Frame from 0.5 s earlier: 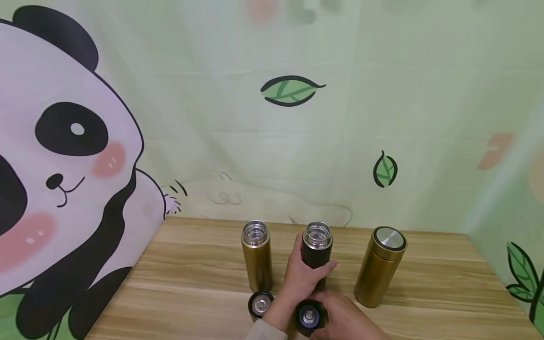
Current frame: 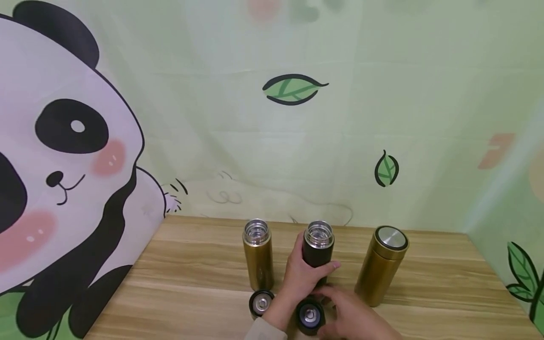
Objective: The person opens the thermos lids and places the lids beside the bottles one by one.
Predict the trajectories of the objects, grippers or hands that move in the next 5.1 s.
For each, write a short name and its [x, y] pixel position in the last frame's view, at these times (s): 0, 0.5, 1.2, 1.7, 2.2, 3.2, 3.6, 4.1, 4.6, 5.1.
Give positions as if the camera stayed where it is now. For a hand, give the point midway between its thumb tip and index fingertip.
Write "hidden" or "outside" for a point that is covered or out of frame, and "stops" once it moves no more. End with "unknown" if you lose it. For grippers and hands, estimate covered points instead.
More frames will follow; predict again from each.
gold thermos lid: [392, 242] [392, 242] [392, 242] [392, 242] [392, 242] [389, 240] [385, 239] stops
left hand: [320, 240] [316, 239] [305, 244] [318, 262] [347, 276] [370, 259] [375, 250] stops
right hand: [305, 302] [316, 287] [331, 277] [351, 265] [375, 242] [361, 226] [357, 228] [361, 229] [360, 230] [365, 233]

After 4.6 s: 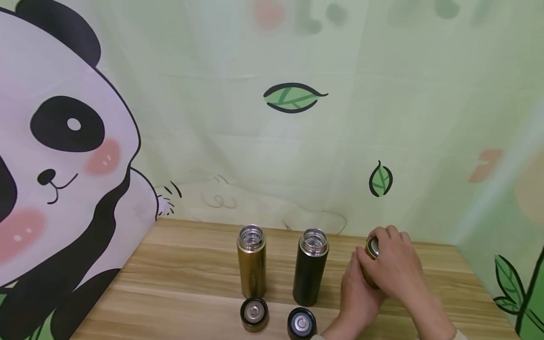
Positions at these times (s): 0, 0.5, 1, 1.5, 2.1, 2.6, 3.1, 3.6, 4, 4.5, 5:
right hand: [354, 238] [359, 241] [359, 242] [358, 237] [356, 237] [354, 244] [351, 245] [347, 244] [348, 247] [349, 245] [354, 249]

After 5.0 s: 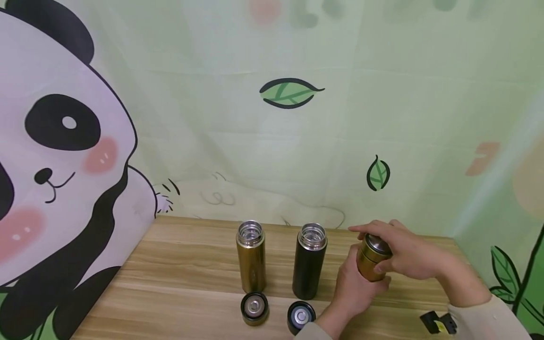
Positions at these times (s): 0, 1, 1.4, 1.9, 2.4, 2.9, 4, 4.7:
right hand: [352, 243] [357, 228] [356, 240] [357, 241] [355, 240] [354, 242] [360, 252] [349, 223]

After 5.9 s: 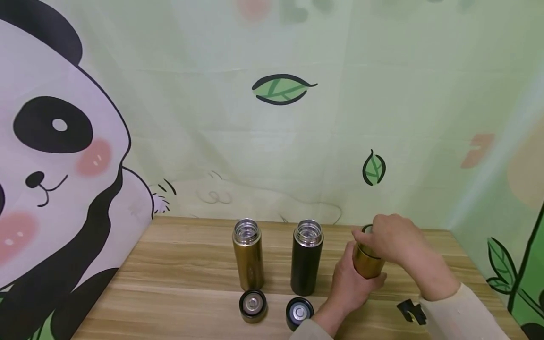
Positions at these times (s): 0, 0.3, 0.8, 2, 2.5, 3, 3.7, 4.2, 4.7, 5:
right hand: [353, 235] [354, 233] [351, 233] [353, 245] [355, 248] [341, 228] [352, 224] [353, 231] stops

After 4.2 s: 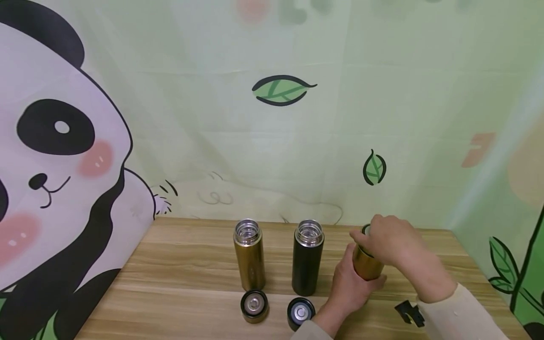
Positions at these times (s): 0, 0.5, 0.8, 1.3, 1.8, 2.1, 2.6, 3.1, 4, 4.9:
right hand: [354, 231] [354, 233] [351, 233] [349, 236] [352, 241] [355, 244] [358, 246] [340, 223] [351, 224] [351, 238]

